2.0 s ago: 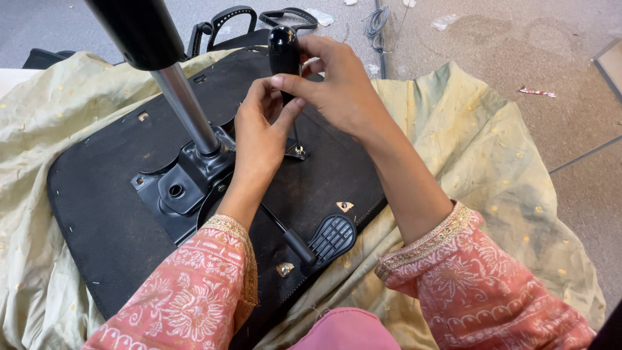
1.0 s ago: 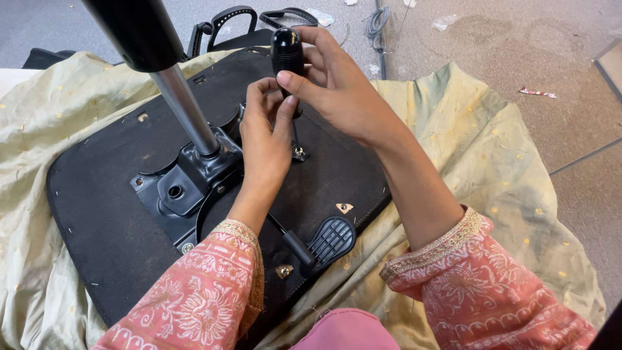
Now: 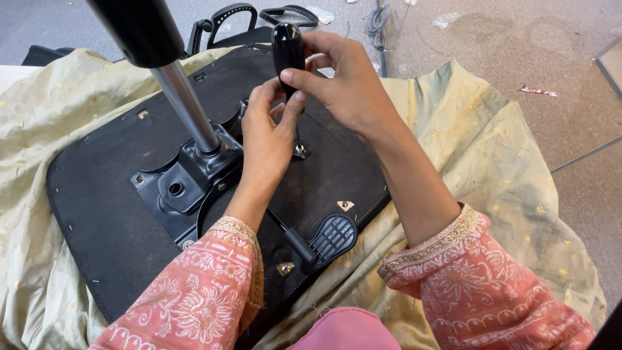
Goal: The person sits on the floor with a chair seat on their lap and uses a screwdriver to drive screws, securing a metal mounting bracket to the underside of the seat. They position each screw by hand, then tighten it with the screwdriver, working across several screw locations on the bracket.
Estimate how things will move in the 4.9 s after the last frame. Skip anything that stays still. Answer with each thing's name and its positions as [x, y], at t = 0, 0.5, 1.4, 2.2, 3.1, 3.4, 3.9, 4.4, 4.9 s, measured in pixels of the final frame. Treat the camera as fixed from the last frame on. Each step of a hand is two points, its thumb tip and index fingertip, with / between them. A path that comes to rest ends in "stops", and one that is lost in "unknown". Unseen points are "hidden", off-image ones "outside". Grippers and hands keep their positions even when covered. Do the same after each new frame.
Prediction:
left hand: [299, 92]/[291, 78] [282, 88]/[284, 82] [304, 98]/[297, 85] [297, 99]/[289, 82] [290, 96]/[288, 84] [300, 98]/[293, 87] [296, 101]/[289, 83] [293, 97]/[284, 82] [297, 101]/[289, 84]
right hand: [286, 80]/[287, 42] [286, 74]/[284, 26] [284, 83]/[289, 54] [277, 91]/[291, 61] [286, 85]/[280, 54] [281, 89]/[291, 69] [287, 85]/[283, 53] [284, 83]/[286, 41] [276, 91]/[289, 59]

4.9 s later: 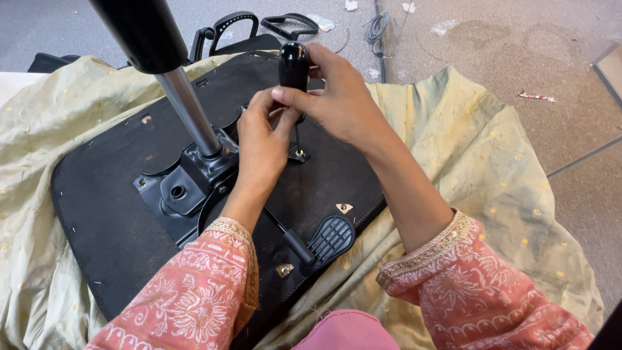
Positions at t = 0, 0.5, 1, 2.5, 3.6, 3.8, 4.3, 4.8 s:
left hand: [299, 106]/[291, 89] [301, 107]/[294, 88] [305, 106]/[293, 87] [301, 106]/[295, 93] [305, 107]/[296, 92] [302, 104]/[295, 89] [298, 101]/[292, 85] [287, 96]/[283, 84]
right hand: [278, 97]/[291, 65] [285, 98]/[295, 65] [289, 90]/[295, 52] [276, 93]/[286, 37] [283, 86]/[297, 16] [277, 89]/[290, 29] [287, 82]/[288, 46] [294, 76]/[285, 36]

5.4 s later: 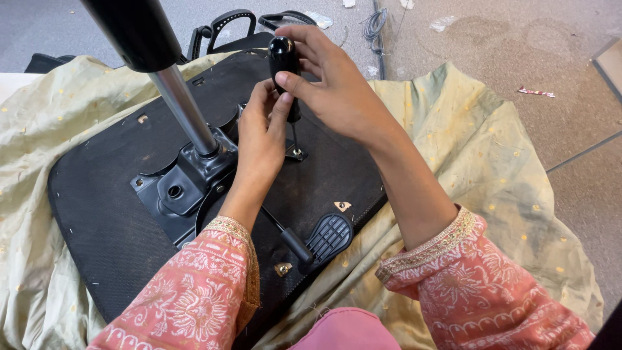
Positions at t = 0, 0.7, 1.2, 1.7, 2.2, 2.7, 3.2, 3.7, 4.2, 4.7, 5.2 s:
black-handled screwdriver: [287, 80] [291, 81] [293, 81] [287, 81] [286, 83] [293, 81] [299, 82] [290, 85] [295, 85] [288, 88] [286, 88]
left hand: [290, 93]/[287, 85] [292, 95]/[288, 84] [299, 99]/[280, 83] [296, 95]/[284, 69] [288, 91]/[280, 74] [292, 91]/[282, 75] [303, 95]/[295, 82] [294, 95]/[288, 78] [297, 103]/[285, 87] [302, 106]/[289, 82] [291, 97]/[282, 75]
right hand: [283, 80]/[280, 37] [283, 78]/[279, 36] [278, 84]/[289, 49] [285, 78]/[285, 40] [286, 75]/[281, 36] [280, 81]/[291, 39] [277, 86]/[297, 52] [287, 78]/[283, 43] [278, 85]/[293, 48] [277, 91]/[288, 56] [284, 84]/[271, 42]

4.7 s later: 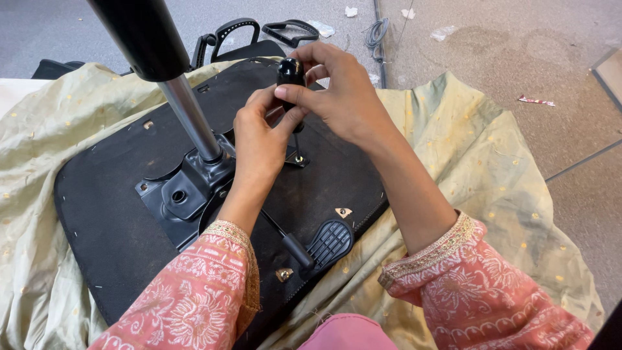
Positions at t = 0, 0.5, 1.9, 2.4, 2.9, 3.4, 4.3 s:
black-handled screwdriver: [292, 89] [289, 90] [304, 84] [296, 91] [294, 94] [297, 86] [294, 81]
left hand: [305, 107]/[293, 84] [295, 98]/[286, 77] [303, 96]/[296, 72] [307, 100]/[285, 73] [303, 98]/[291, 76] [310, 94]/[299, 83] [303, 90]/[296, 79]
right hand: [281, 92]/[292, 58] [287, 86]/[275, 44] [290, 92]/[292, 58] [279, 94]/[292, 54] [286, 86]/[280, 54] [277, 81]/[299, 43] [274, 76]/[287, 45]

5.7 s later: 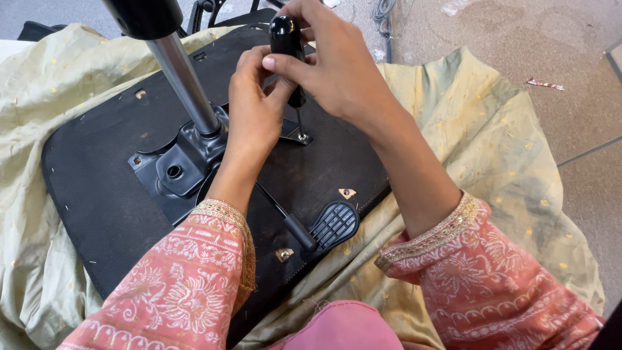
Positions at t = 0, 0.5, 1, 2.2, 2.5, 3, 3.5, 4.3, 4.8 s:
left hand: [297, 68]/[282, 50] [301, 75]/[282, 45] [299, 71]/[289, 50] [296, 67]/[297, 56] [300, 70]/[298, 65] [298, 72]/[295, 63] [300, 75]/[298, 71] [291, 76]/[289, 64] [289, 72]/[293, 72]
right hand: [268, 58]/[283, 10] [270, 53]/[282, 10] [272, 65]/[274, 23] [282, 55]/[268, 13] [274, 54]/[280, 15] [261, 58]/[287, 19] [270, 50]/[281, 17] [280, 57]/[260, 10] [274, 54]/[292, 10]

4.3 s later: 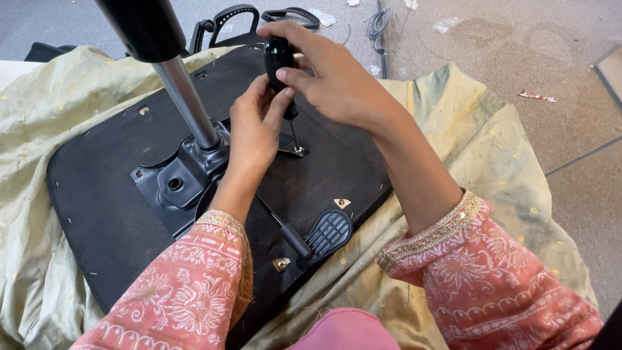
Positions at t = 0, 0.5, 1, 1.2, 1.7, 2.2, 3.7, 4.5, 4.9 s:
black-handled screwdriver: [281, 76] [290, 71] [284, 70] [281, 74] [277, 74] [285, 70] [276, 72] [269, 61] [273, 78]
left hand: [290, 90]/[288, 79] [289, 86]/[292, 86] [291, 92]/[291, 87] [289, 90]/[289, 84] [292, 91]/[280, 80] [293, 89]/[290, 79] [297, 101]/[293, 92] [293, 102]/[288, 107] [297, 105]/[290, 100]
right hand: [280, 73]/[261, 30] [274, 70]/[291, 29] [270, 75]/[285, 29] [277, 73]/[264, 15] [268, 74]/[260, 36] [266, 75]/[282, 32] [255, 77]/[261, 38] [258, 74]/[267, 36] [270, 90]/[253, 46]

